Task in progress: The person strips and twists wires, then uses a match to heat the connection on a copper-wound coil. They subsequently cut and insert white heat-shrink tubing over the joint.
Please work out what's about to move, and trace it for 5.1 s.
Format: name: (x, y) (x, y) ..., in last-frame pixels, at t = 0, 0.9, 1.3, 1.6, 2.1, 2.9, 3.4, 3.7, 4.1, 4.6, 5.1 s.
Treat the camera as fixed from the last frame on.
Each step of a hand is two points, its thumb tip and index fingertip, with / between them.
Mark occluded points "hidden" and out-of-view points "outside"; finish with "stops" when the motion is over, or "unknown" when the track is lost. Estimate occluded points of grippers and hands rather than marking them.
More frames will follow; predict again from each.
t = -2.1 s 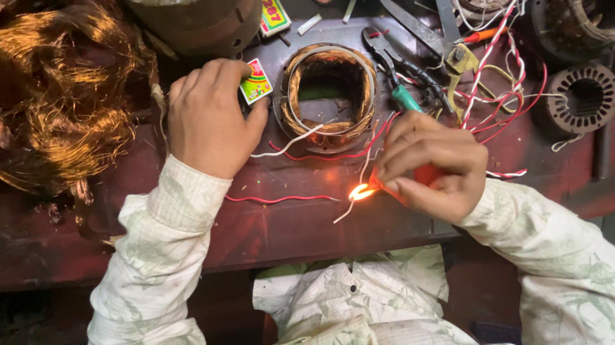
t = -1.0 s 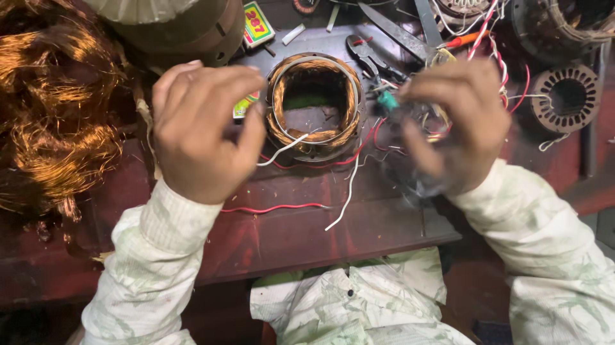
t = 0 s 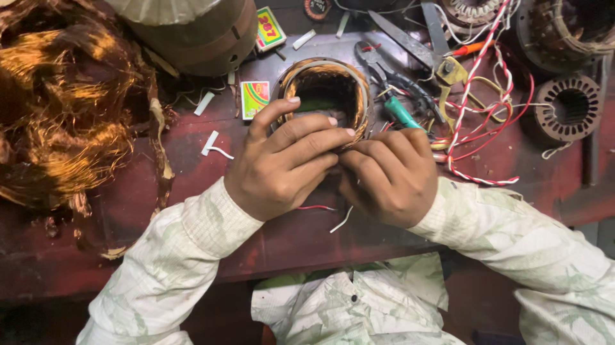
short red wire: (309, 207) (309, 207) (309, 207) (309, 207) (309, 207) (309, 207) (309, 207) (309, 207) (309, 207) (309, 207) (337, 196)
left hand: (330, 163)/(335, 151) (328, 166)/(331, 162) (335, 191)/(325, 188) (323, 172)/(329, 162) (321, 184)/(346, 175) (316, 165)/(332, 146) (297, 185)/(307, 167) (306, 175)/(311, 160) (289, 166)/(281, 152) (275, 142)/(256, 132) (339, 217)/(328, 195)
right hand: (345, 172)/(348, 153) (381, 148)/(391, 141) (366, 155)/(372, 144) (343, 175)/(342, 152) (348, 178)/(327, 158) (334, 173)/(333, 156) (337, 176)/(329, 154) (339, 176)/(330, 154) (343, 177)/(336, 160) (343, 216)/(334, 196) (346, 197)/(354, 185)

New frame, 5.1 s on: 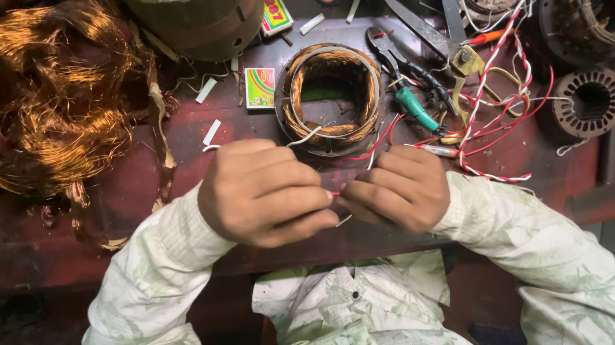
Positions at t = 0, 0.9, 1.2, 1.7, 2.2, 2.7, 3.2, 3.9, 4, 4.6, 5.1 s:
short red wire: (332, 195) (298, 134) (322, 164) (334, 175) (342, 177) (343, 176) (341, 175) stops
left hand: (335, 216)/(323, 193) (300, 134)/(287, 126) (318, 170)/(308, 159) (316, 182)/(321, 177) (326, 182)/(327, 181) (326, 184)/(327, 181) (325, 186)/(327, 180) (323, 180)/(328, 173) (323, 180)/(327, 174) (332, 187)/(329, 170) (330, 180)/(331, 169)
right hand: (343, 193)/(352, 181) (332, 177)/(332, 150) (364, 178)/(334, 164) (384, 200)/(364, 198) (357, 177)/(354, 162) (359, 181)/(354, 166) (353, 182)/(355, 164) (382, 159)/(382, 146) (379, 169)/(359, 157) (369, 166)/(364, 168) (376, 178)/(354, 157)

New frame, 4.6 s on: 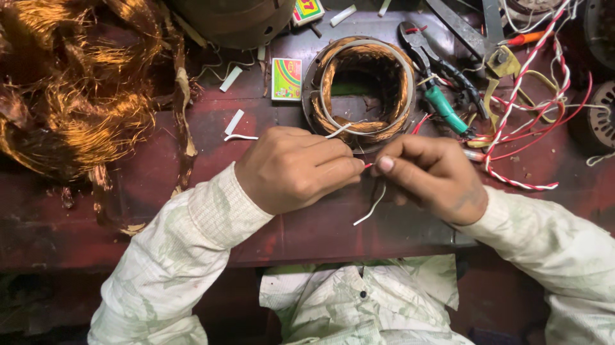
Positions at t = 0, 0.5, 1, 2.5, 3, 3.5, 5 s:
left hand: (355, 183)/(353, 166) (353, 176)/(356, 165) (349, 179)/(354, 168) (341, 178)/(356, 170) stops
right hand: (391, 163)/(385, 165) (396, 176)/(378, 154) (419, 143)/(411, 139) (406, 150)/(391, 164) (379, 176)/(384, 158) (396, 157)/(397, 143) (407, 167)/(399, 143)

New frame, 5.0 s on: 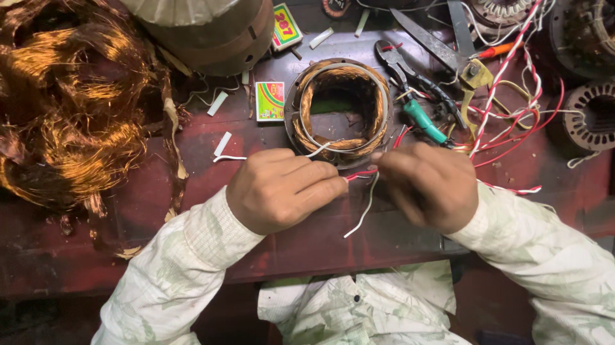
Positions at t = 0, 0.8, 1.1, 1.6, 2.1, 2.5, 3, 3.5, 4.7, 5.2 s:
left hand: (327, 192)/(340, 181) (346, 186)/(347, 172) (345, 180)/(346, 169) (346, 178)/(345, 168) (344, 175)/(342, 166) (345, 174)/(344, 166) (344, 174)/(343, 164) (343, 174)/(340, 164) (350, 170)/(349, 151) (335, 167)/(329, 156)
right hand: (389, 177)/(379, 156) (367, 177)/(372, 171) (387, 166)/(384, 172) (361, 175)/(371, 164) (358, 164)/(362, 162) (379, 152)/(388, 170) (353, 171)/(367, 160) (353, 163)/(363, 159) (464, 141)/(445, 151) (558, 157)/(541, 150)

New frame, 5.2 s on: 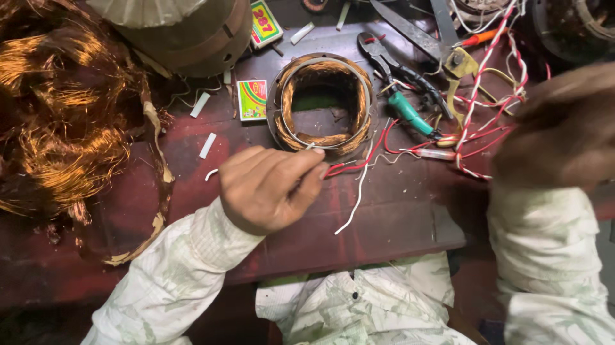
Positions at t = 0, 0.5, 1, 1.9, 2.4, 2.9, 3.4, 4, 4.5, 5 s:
short red wire: (333, 169) (310, 208) stops
long white tubing: hidden hidden hidden (344, 161) (297, 139) (149, 252) (91, 155) (143, 86) (150, 159) (168, 176)
left hand: (321, 162)/(313, 151) (307, 153)/(298, 145) (308, 153)/(298, 147) (312, 179)/(292, 135) (242, 122)/(237, 111) (202, 140)/(192, 129) (73, 72)/(46, 70) (206, 125)/(221, 157) (274, 120)/(270, 94) (318, 151)/(317, 126)
right hand: (539, 140)/(524, 135) outside outside (479, 114)/(487, 111) (536, 52)/(545, 24) (339, 137)/(316, 118) (428, 55)/(420, 23) (396, 61)/(398, 39) (363, 108)/(370, 71) (359, 147)/(354, 120)

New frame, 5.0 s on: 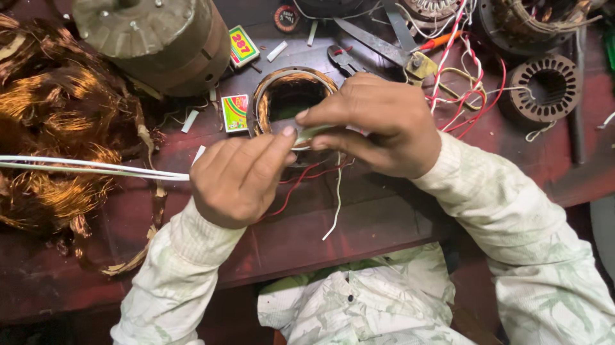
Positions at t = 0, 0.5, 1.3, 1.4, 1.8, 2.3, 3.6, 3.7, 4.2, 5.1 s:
long white tubing: (154, 173) (150, 164) (137, 166) (136, 166) (137, 165) (144, 163) (154, 152) (156, 152) (153, 159) (159, 154)
cutting pliers with green and black handles: (346, 64) (346, 64) (346, 64) (353, 77) (363, 60) (303, 92) (304, 111) (307, 113) (302, 103) (318, 106)
left hand: (290, 147)/(282, 123) (283, 118)/(293, 92) (239, 88)/(238, 83) (234, 86)/(234, 84) (226, 83)/(227, 76) (239, 92)/(246, 94) (273, 127)/(282, 128) (274, 129)/(284, 131) (280, 118)/(271, 101) (279, 135)/(267, 105)
right hand: (322, 138)/(312, 113) (358, 101)/(326, 93) (370, 104)/(393, 74) (369, 119)/(386, 83) (377, 89)/(386, 67) (361, 92)/(346, 70) (354, 89)/(325, 70) (351, 90)/(330, 78) (357, 107)/(356, 83) (347, 116)/(355, 100)

